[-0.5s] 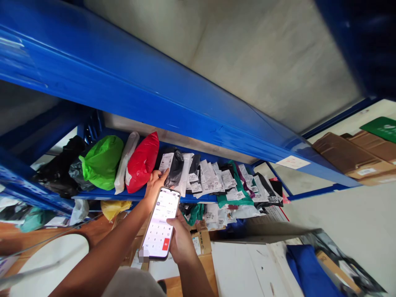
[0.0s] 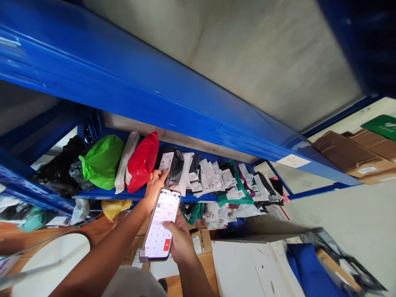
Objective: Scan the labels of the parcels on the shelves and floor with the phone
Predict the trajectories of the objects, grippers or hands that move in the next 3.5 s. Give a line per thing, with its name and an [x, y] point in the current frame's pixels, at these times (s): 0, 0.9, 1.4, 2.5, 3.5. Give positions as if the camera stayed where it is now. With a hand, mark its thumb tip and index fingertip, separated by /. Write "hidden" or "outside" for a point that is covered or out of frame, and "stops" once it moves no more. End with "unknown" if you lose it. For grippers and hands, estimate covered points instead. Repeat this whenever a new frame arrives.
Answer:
smartphone: [162, 224] [160, 226] [171, 221] [171, 209] [176, 215]
right hand: [164, 224]/[167, 207] [165, 240]/[165, 210] [184, 219]/[169, 211] [187, 223]/[175, 208] [173, 234]/[187, 199]

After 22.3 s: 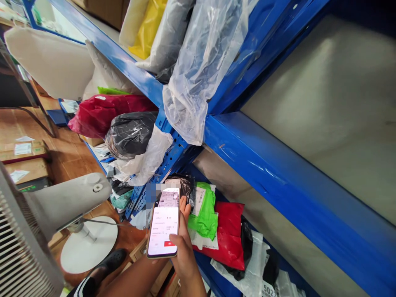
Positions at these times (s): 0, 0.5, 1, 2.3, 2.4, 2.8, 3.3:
smartphone: [165, 221] [173, 232] [191, 250] [214, 273] [213, 272] [208, 269] [202, 263]
right hand: [172, 232]/[177, 202] [175, 258]/[187, 211] [190, 276]/[200, 241] outside/[218, 248] outside/[217, 248] [222, 292]/[215, 247] [211, 277]/[199, 243]

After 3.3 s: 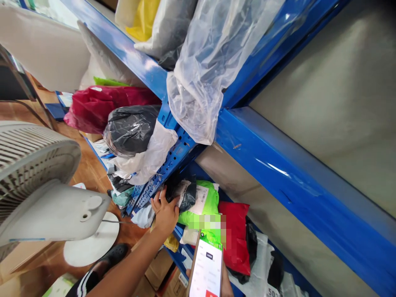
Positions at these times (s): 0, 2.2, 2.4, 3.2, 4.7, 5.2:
left hand: [173, 205]/[179, 198] outside unknown

